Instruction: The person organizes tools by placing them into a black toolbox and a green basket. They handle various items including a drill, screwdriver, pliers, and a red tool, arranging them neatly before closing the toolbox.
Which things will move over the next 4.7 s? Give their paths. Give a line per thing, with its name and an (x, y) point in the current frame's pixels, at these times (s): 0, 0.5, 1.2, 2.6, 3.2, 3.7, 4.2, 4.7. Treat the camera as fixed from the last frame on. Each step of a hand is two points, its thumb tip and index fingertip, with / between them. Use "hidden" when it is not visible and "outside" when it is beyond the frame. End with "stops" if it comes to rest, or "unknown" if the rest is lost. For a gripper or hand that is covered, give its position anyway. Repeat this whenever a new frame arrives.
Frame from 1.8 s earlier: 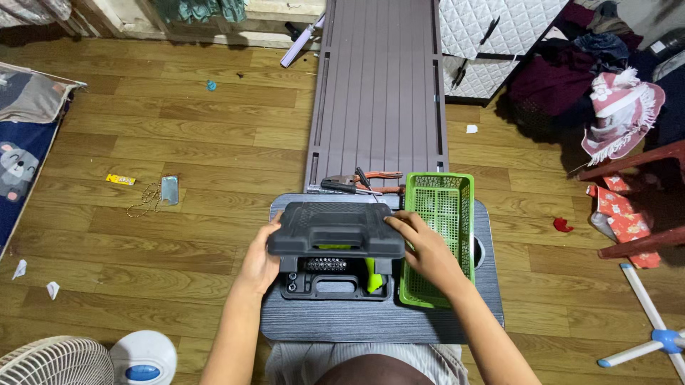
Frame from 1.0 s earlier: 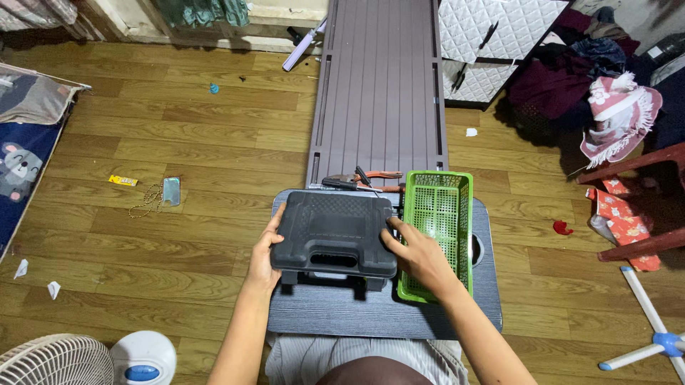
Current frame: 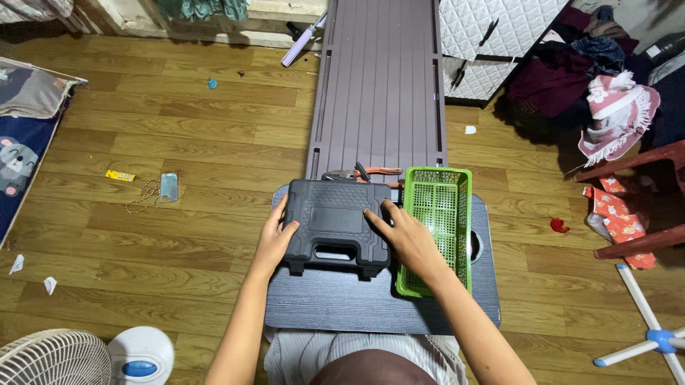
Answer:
black plastic toolbox: (337, 225) (336, 227) (338, 225) (368, 190) (366, 183) (389, 172) (363, 180) (318, 221)
left hand: (298, 222)/(289, 194) (296, 221)/(286, 207) (298, 203)/(305, 216) (304, 174)/(320, 174) (301, 170)/(319, 169) (326, 170)/(346, 168) (312, 186)/(330, 180) (296, 258)/(292, 236)
right hand: (396, 232)/(367, 208) (392, 229)/(383, 200) (372, 214)/(393, 190) (411, 251)/(421, 175) (408, 225)/(432, 165) (348, 240)/(379, 186) (352, 246)/(377, 191) (337, 241)/(337, 216)

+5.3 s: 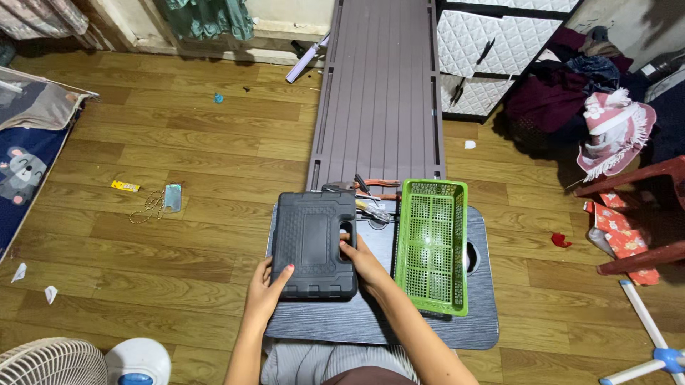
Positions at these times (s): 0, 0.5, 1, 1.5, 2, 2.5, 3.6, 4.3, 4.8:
green plastic basket: (431, 246) (431, 246) (431, 246) (424, 246) (408, 263) (391, 265) (396, 261) (396, 261) (405, 264)
round black cup holder: (471, 257) (471, 257) (471, 257) (471, 257) (471, 257) (471, 257) (451, 215) (428, 178) (428, 178)
left hand: (290, 268)/(279, 256) (298, 272)/(280, 260) (324, 260)/(295, 228) (333, 253)/(303, 225) (332, 253)/(303, 226) (368, 273)/(346, 237) (370, 269)/(360, 238) (370, 267)/(359, 238) (370, 268)/(368, 252)
right hand: (341, 243)/(337, 239) (350, 250)/(361, 248) (397, 245)/(405, 229) (448, 270)/(460, 261) (435, 286)/(445, 276) (417, 287)/(426, 278) (466, 215)/(473, 214) (447, 182)/(455, 183) (423, 269)/(433, 257)

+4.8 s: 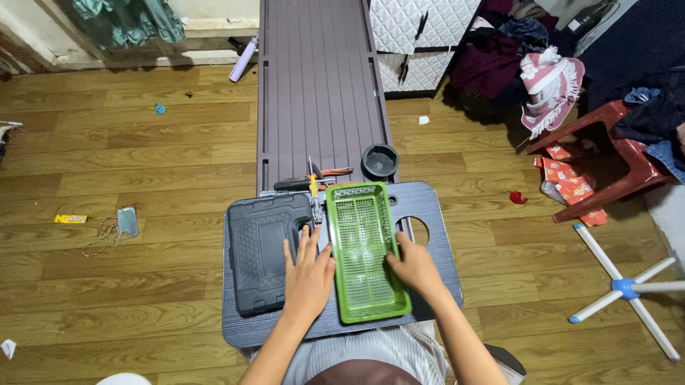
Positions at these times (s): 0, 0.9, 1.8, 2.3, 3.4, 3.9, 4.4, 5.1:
green plastic basket: (366, 251) (403, 250) stops
yellow and clear screwdriver: (314, 187) (314, 187) (326, 181) (332, 177) (327, 138) (361, 226) (331, 253) (338, 246)
thick black-handled screwdriver: (294, 185) hidden (298, 185) (299, 185) (314, 145) (343, 263) stops
thin black screwdriver: (318, 172) (318, 172) (324, 170) (329, 178) (319, 130) (361, 224) (368, 236) (373, 223)
left hand: (333, 262)/(330, 246) (325, 199)/(303, 174) (321, 181)/(311, 170) (330, 182)/(319, 167) (326, 134)/(325, 133) (361, 225)/(363, 226) (332, 234)/(338, 220) (336, 229)/(341, 217)
right hand: (387, 253)/(395, 238) (423, 252)/(431, 244) (419, 248)/(427, 234) (419, 249)/(427, 233) (418, 249)/(426, 237) (381, 248)/(375, 237) (375, 247)/(360, 250) (370, 231)/(381, 232)

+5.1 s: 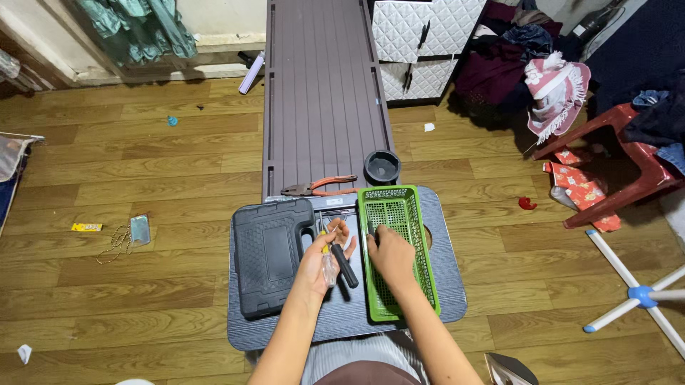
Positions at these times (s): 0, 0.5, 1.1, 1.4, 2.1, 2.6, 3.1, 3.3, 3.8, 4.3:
yellow and clear screwdriver: (325, 248) (330, 239) (326, 232) (328, 232) (335, 234) (347, 229) (387, 221) (389, 227) stops
thick black-handled screwdriver: (342, 262) (347, 254) (381, 227) (384, 230) (375, 234) stops
left hand: (334, 233)/(339, 222) (338, 227)/(340, 213) (331, 215)/(331, 201) (320, 216)/(334, 212) (333, 230)/(336, 211) (348, 228)/(347, 204) (342, 219)/(341, 201) (317, 216)/(319, 200) (322, 209)/(326, 195) (342, 192)/(345, 192)
right hand: (369, 235)/(379, 236) (370, 237)/(369, 249) (386, 248)/(393, 251) (384, 244)/(394, 248) (375, 248)/(387, 250) (386, 240)/(388, 250) (392, 249)/(401, 247) (390, 248)/(400, 250) (389, 249)/(400, 253) (394, 248)/(404, 243)

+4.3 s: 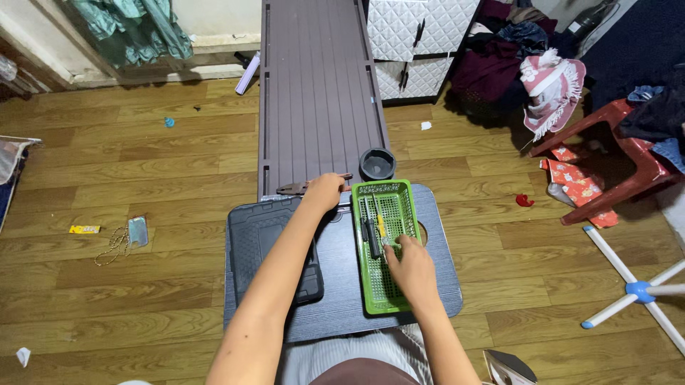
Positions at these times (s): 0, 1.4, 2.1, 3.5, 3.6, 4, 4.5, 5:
orange-handled pliers: (305, 187) (305, 187) (305, 187) (305, 187) (305, 187) (305, 187) (314, 186) (311, 164)
small dark metal rod: hidden (340, 207) (342, 204) (369, 261) (371, 263) stops
left hand: (337, 190)/(340, 191) (332, 217)/(331, 214) (328, 210)/(327, 207) (342, 228)/(345, 218) (341, 228)/(344, 219) (328, 212)/(330, 203) (314, 181)/(315, 177) (310, 165)/(313, 153)
right hand: (388, 246)/(398, 241) (383, 251)/(392, 246) (379, 246)/(395, 234) (372, 271)/(385, 273) (370, 273)/(382, 276) (383, 258)/(390, 260) (400, 259)/(405, 259) (403, 261)/(405, 260)

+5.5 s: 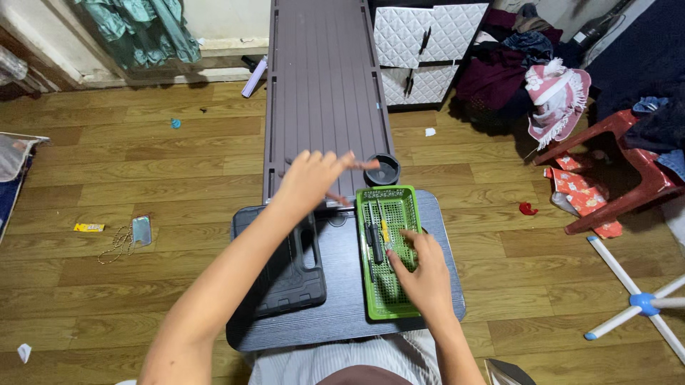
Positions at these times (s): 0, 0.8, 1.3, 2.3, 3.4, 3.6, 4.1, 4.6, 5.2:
orange-handled pliers: (330, 174) (373, 226) (364, 247) (418, 251) (399, 244) stops
left hand: (336, 188)/(349, 151) (353, 225)/(349, 198) (356, 279)/(360, 270) (382, 271)/(382, 258) (385, 286)/(392, 262) (385, 283)/(391, 259) (382, 280)/(385, 254) (383, 281)/(385, 255) (271, 244)/(230, 229)
right hand: (390, 252)/(402, 231) (393, 238)/(389, 243) (380, 258)/(366, 254) (433, 263)/(420, 261) (395, 266)/(404, 258) (397, 270)/(403, 258) (398, 284)/(411, 275) (393, 282)/(399, 277) (416, 269)/(423, 255)

